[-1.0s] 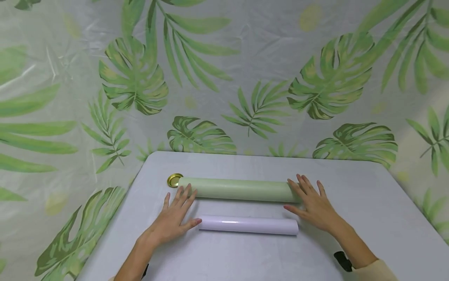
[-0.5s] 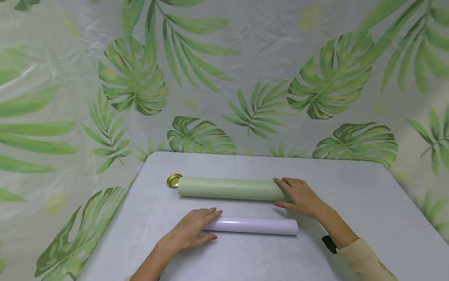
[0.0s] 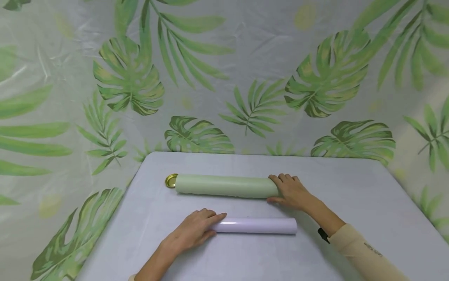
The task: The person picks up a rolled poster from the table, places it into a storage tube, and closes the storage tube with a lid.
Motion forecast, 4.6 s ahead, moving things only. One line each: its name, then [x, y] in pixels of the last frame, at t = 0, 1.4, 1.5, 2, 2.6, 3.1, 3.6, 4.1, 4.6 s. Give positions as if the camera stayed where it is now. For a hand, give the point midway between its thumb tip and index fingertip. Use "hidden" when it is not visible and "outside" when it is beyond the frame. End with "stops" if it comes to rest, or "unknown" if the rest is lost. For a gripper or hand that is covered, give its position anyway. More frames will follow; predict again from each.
light green storage tube: [238, 187] [259, 180] [265, 180] [289, 186] [294, 190] [289, 193] [279, 195] [269, 196] [266, 198]
rolled white poster: [247, 225] [220, 214] [217, 213] [179, 201] [179, 194] [182, 195] [197, 198] [189, 199] [188, 201]
left hand: [223, 222] [199, 213] [196, 213] [161, 205] [157, 199] [158, 198] [174, 195] [189, 194] [192, 195]
right hand: [271, 188] [298, 187] [305, 187] [331, 195] [338, 198] [331, 198] [322, 198] [313, 198] [309, 199]

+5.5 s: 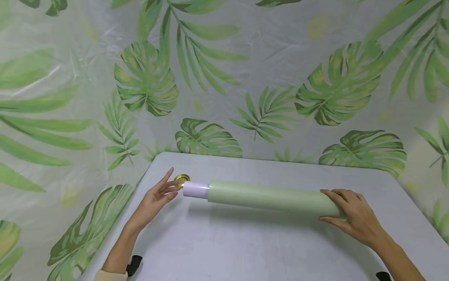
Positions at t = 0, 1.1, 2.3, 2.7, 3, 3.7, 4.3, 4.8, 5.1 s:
light green storage tube: [279, 198] [272, 199] [266, 200] [271, 201] [274, 201] stops
left hand: [179, 181] [191, 185] [200, 190] [184, 179] [177, 176] [182, 181] [188, 179] stops
right hand: [323, 205] [315, 205] [309, 206] [313, 207] [317, 208] stops

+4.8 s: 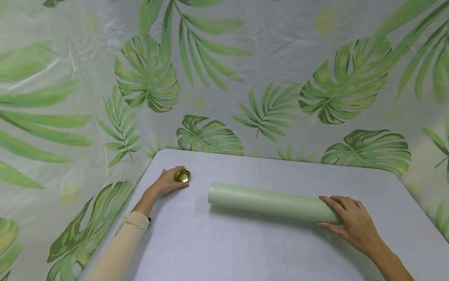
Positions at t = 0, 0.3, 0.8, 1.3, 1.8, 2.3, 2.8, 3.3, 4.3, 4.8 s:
light green storage tube: [279, 203] [279, 202] [280, 201] [278, 200] [277, 199] [275, 197] [272, 198] [270, 197] stops
round gold lid: [182, 176] [182, 176] [188, 175] [195, 176] [197, 177] [202, 179] [203, 182] [201, 182] [200, 180] hidden
left hand: [190, 176] [191, 175] [196, 173] [204, 175] [205, 175] [207, 178] [210, 180] [207, 180] [206, 178] [209, 181]
right hand: [320, 210] [320, 210] [322, 210] [321, 209] [318, 209] [316, 208] [313, 208] [312, 206] stops

